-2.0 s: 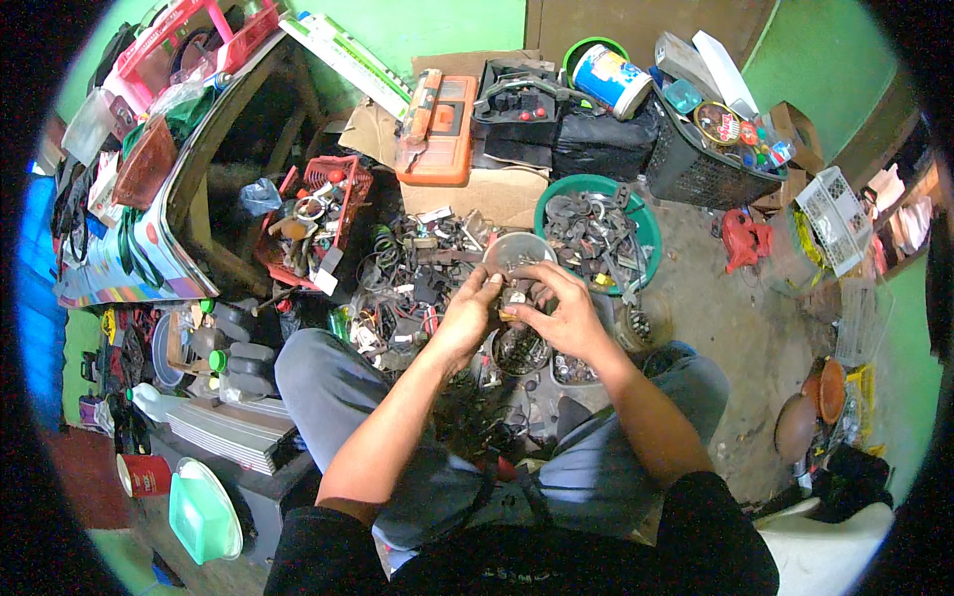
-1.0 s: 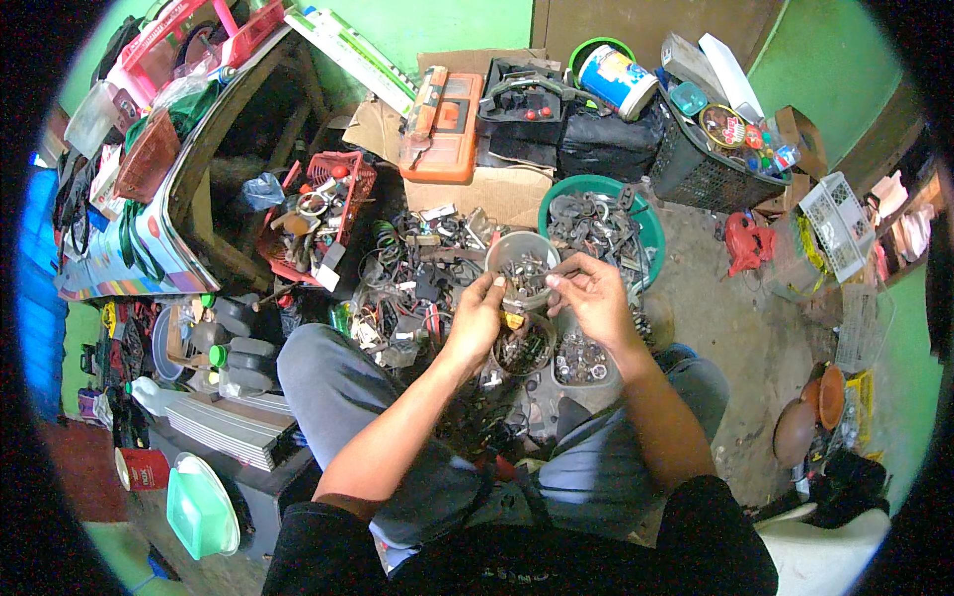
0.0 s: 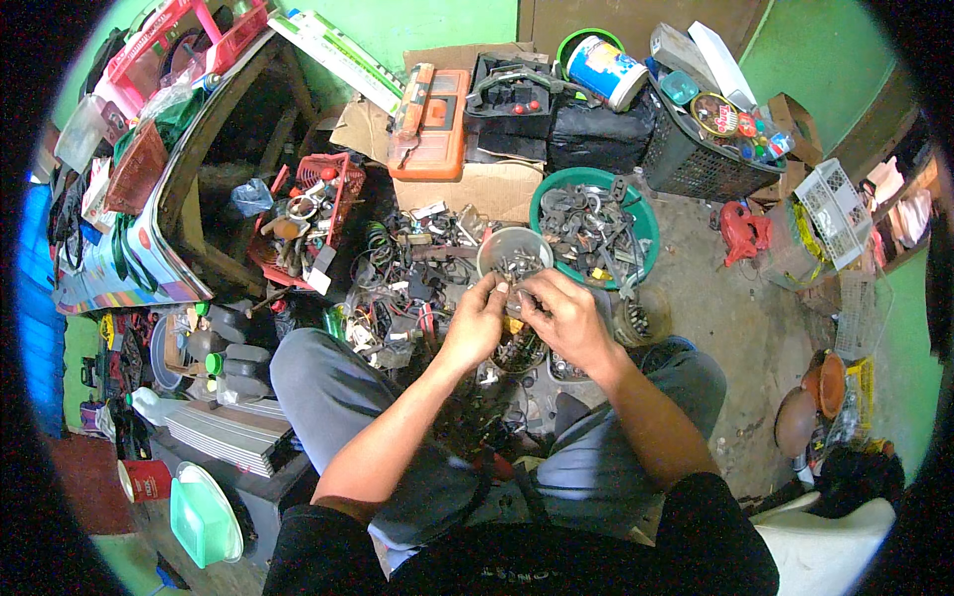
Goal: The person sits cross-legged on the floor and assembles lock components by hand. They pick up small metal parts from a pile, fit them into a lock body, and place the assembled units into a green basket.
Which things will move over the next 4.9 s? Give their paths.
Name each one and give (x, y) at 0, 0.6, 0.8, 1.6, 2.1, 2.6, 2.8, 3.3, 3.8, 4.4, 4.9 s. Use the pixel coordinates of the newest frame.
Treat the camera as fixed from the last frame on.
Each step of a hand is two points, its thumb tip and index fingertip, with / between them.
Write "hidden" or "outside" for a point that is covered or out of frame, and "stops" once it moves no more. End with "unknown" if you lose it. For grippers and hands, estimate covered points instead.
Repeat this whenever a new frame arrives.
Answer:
handful of metal parts with a yellow piece: (513, 319) (508, 315) (508, 315) (496, 307) (514, 312) (476, 305) (483, 299) (513, 380) (507, 390) (465, 382) (464, 377)
left hand: (503, 283)/(505, 289) (500, 279)/(498, 276) (498, 280)/(506, 283) (494, 266)/(492, 267) (505, 297)/(508, 294) (458, 285)/(476, 290) (457, 282)/(479, 293) (476, 368)/(464, 365) (464, 418)/(458, 403) (453, 399)/(447, 389) (446, 389)/(441, 377)
right hand: (523, 306)/(525, 288) (513, 310)/(517, 291) (519, 298)/(521, 283) (618, 219)/(617, 217) (581, 242)/(586, 243) (479, 335)/(469, 292) (475, 321)/(475, 283) (504, 391)/(519, 376) (495, 393)/(512, 388) (464, 393)/(467, 375) (469, 382)/(466, 361)

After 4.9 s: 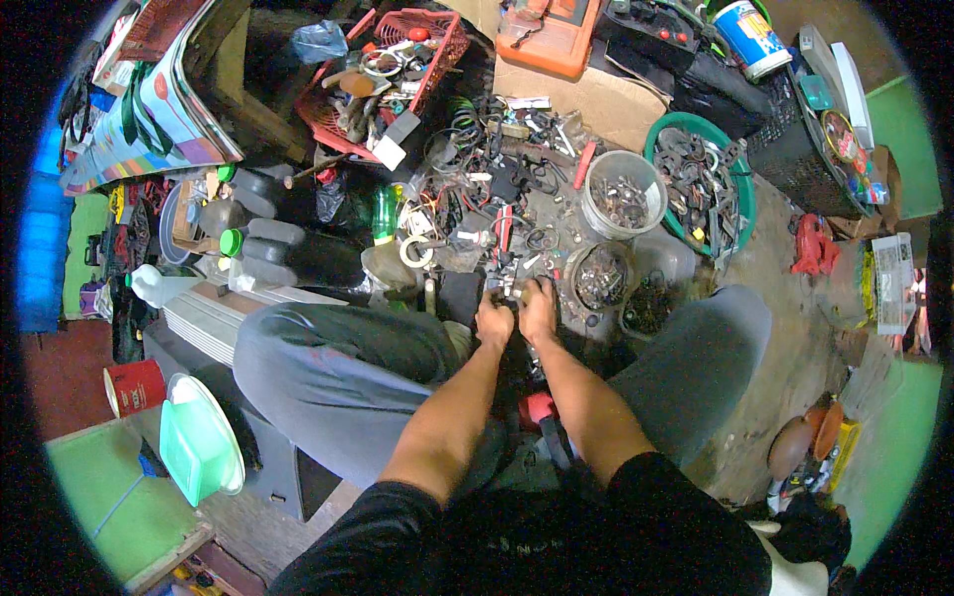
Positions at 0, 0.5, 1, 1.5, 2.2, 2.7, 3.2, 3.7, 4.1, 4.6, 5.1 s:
handful of metal parts with a yellow piece: (522, 297) (525, 291) (524, 293) (530, 303) (537, 308) (527, 310) (526, 301) (532, 232) (552, 229) (552, 211) (553, 189)
left hand: (499, 305)/(495, 290) (506, 295)/(496, 270) (503, 298)/(504, 290) (487, 287)/(485, 284) (506, 297)/(516, 313) (510, 288)/(525, 300) (514, 288)/(509, 302) (486, 236)/(488, 242) (521, 206)/(521, 207) (533, 218)/(542, 182) (526, 146)/(517, 143)
right hand: (525, 302)/(528, 279) (517, 297)/(528, 278) (519, 292)/(523, 285) (538, 288)/(535, 292) (535, 299)/(554, 293) (530, 296)/(525, 298) (516, 295)/(536, 293) (518, 227)/(549, 222) (545, 226)/(571, 214) (540, 244)/(564, 221) (531, 188)/(559, 174)

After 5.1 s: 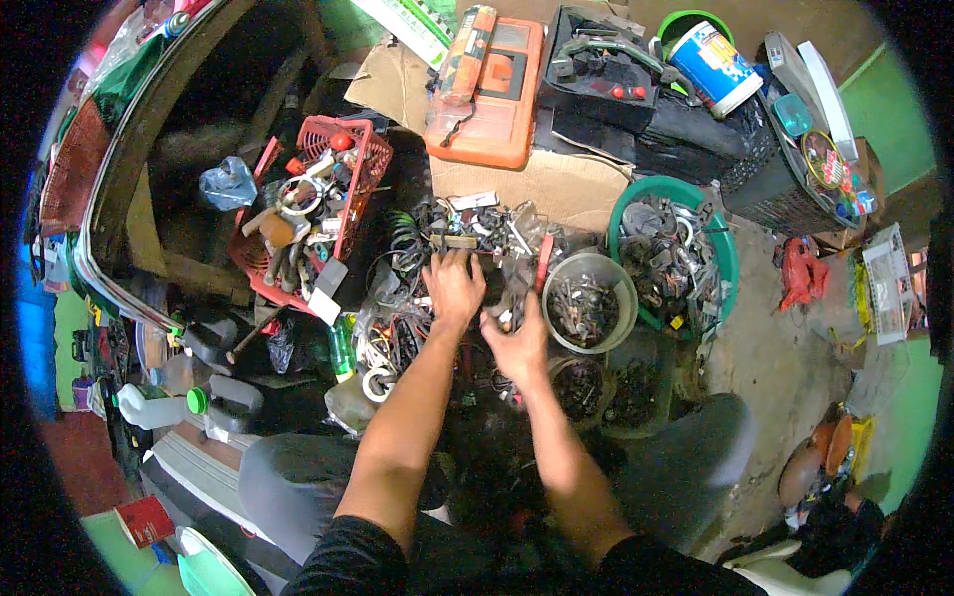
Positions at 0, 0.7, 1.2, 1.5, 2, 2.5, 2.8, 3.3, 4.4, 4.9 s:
handful of metal parts with a yellow piece: (508, 313) (614, 282) (652, 312) (626, 362) (572, 324) (591, 337) (583, 356) (515, 385) (370, 503) (456, 538)
dark metal bracket with silver lever: hidden hidden hidden hidden hidden hidden hidden hidden (303, 442) (379, 493)
left hand: (475, 259)/(467, 254) (524, 218)/(524, 224) (646, 252)/(675, 274) (602, 283)/(662, 301) (540, 279)/(584, 278) (557, 293)/(598, 295) (560, 308)/(590, 302) (483, 339)/(533, 347) (308, 476)/(336, 452) (387, 519)/(440, 497)
right hand: (484, 318)/(515, 292) (642, 253)/(614, 237) (709, 336)/(677, 280) (709, 384)/(693, 343) (615, 417)/(645, 383) (636, 409)/(656, 393) (631, 401)/(636, 382) (659, 412)/(667, 398) (648, 394)/(629, 392) (718, 586)/outside

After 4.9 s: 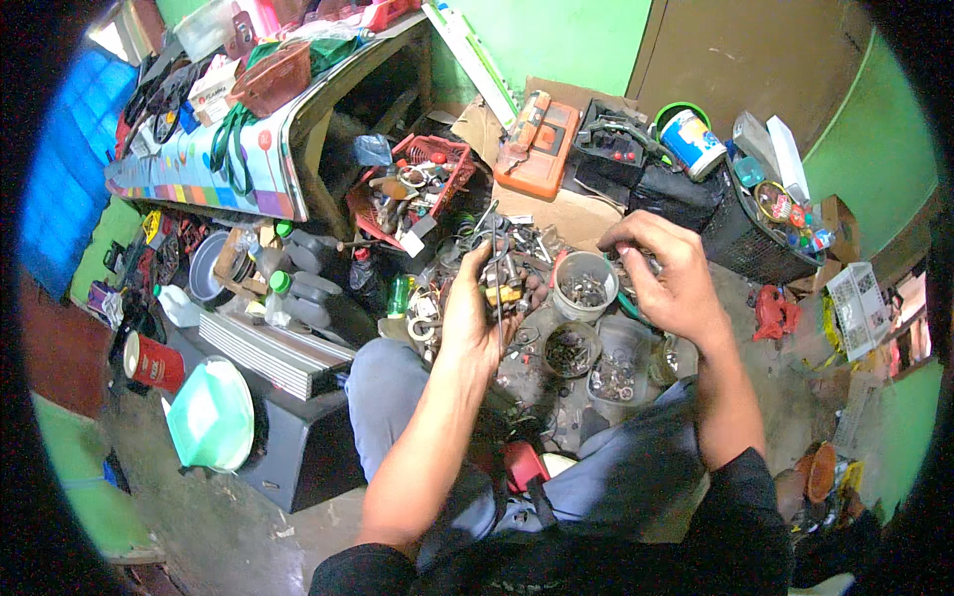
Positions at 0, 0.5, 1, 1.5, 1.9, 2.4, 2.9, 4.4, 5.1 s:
handful of metal parts with a yellow piece: (504, 285) (501, 278) (602, 234) (599, 256) (555, 229) (594, 263) (578, 261) (536, 237) (558, 259)
dark metal bracket with silver lever: (484, 228) (486, 227) (602, 176) (607, 198) (553, 189) (596, 212) (578, 206) (527, 182) (560, 197)
small dark cylindrical metal part: hidden hidden hidden hidden hidden hidden hidden (643, 252) (608, 301)
left hand: (482, 243)/(506, 247) (478, 244)/(502, 243) (598, 195)/(612, 198) (593, 221)/(606, 228) (541, 192)/(554, 196) (592, 227)/(602, 235) (573, 220)/(585, 228) (524, 190)/(533, 198) (558, 219)/(564, 224)
right hand: (633, 249)/(619, 243) (566, 305)/(559, 277) (614, 242)/(631, 229) (629, 259)/(618, 257) (641, 302)/(638, 294) (599, 339)/(604, 318) (635, 260)/(631, 250) (633, 266)/(631, 244) (604, 316)/(599, 301)

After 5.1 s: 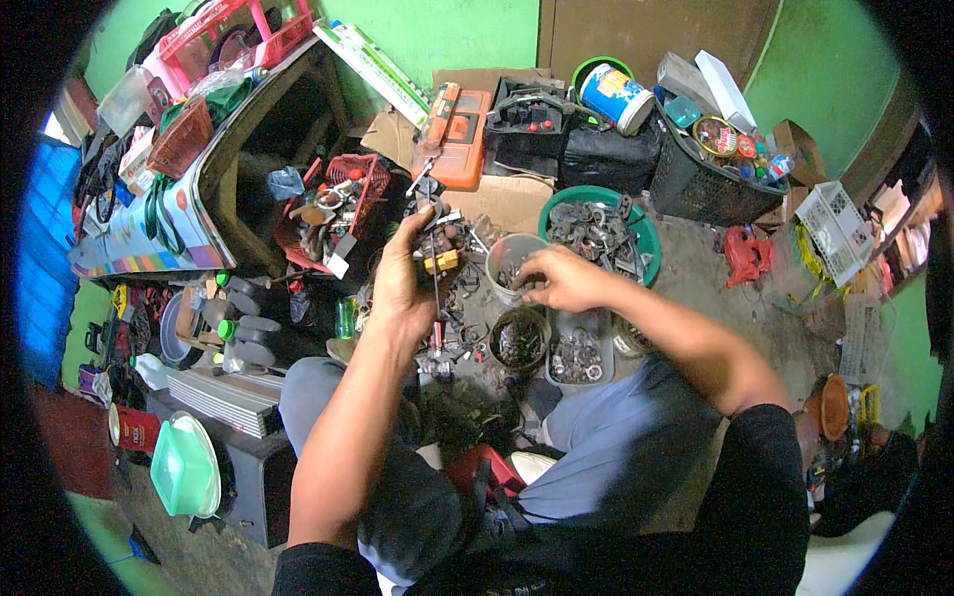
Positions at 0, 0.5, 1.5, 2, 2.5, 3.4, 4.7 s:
handful of metal parts with a yellow piece: (438, 250) (452, 257) (494, 265) (526, 251) (553, 221) (496, 226) (514, 260)
dark metal bracket with silver lever: (425, 185) (444, 189) (508, 194) (623, 154) (603, 220) hidden hidden
left hand: (427, 208)/(437, 211) (440, 214)/(454, 218) (486, 223)/(511, 233) (522, 203)/(542, 214) (545, 189)/(565, 195) (497, 188)/(514, 194) (525, 207)/(542, 225)
right hand: (528, 297)/(519, 283) (522, 281)/(517, 266) (526, 195)/(522, 190) (613, 165)/(618, 144) (597, 226)/(605, 215) (513, 177)/(511, 184) (580, 139)/(572, 145)

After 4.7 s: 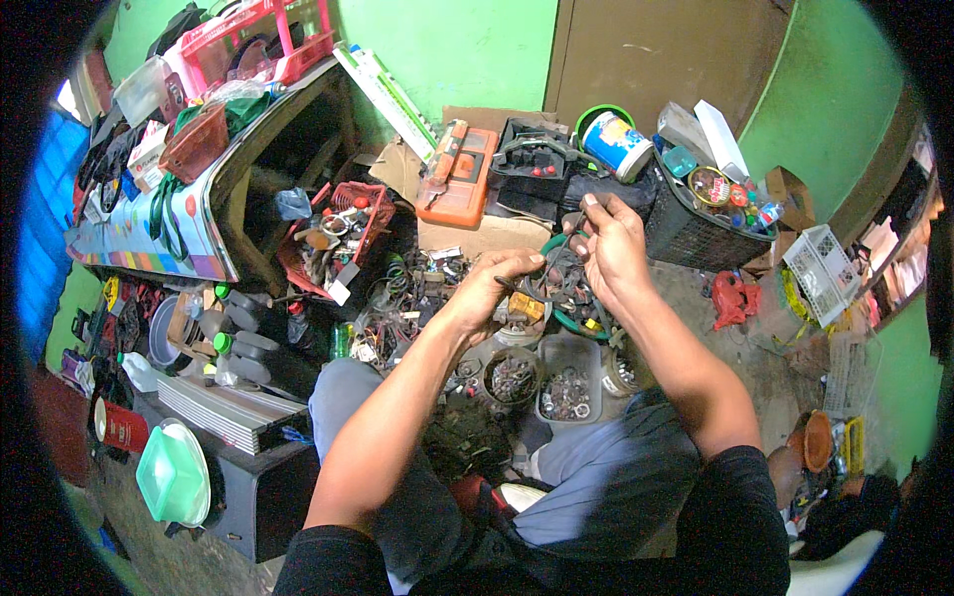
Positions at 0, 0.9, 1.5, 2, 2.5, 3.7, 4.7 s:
handful of metal parts with a yellow piece: (522, 304) (520, 279) (518, 289) (523, 307) (526, 305) (519, 321) (572, 316)
left hand: (536, 256)/(549, 273) (526, 241)/(539, 243) (514, 246)/(539, 251) (537, 267)/(553, 268) (542, 277)/(558, 276) (546, 287)/(552, 285) (593, 290)/(596, 284)
right hand: (589, 195)/(581, 199) (615, 195)/(609, 200) (608, 184)/(581, 186) (601, 184)/(581, 192) (605, 183)/(589, 200) (639, 180)/(621, 190) (642, 203)/(629, 210)

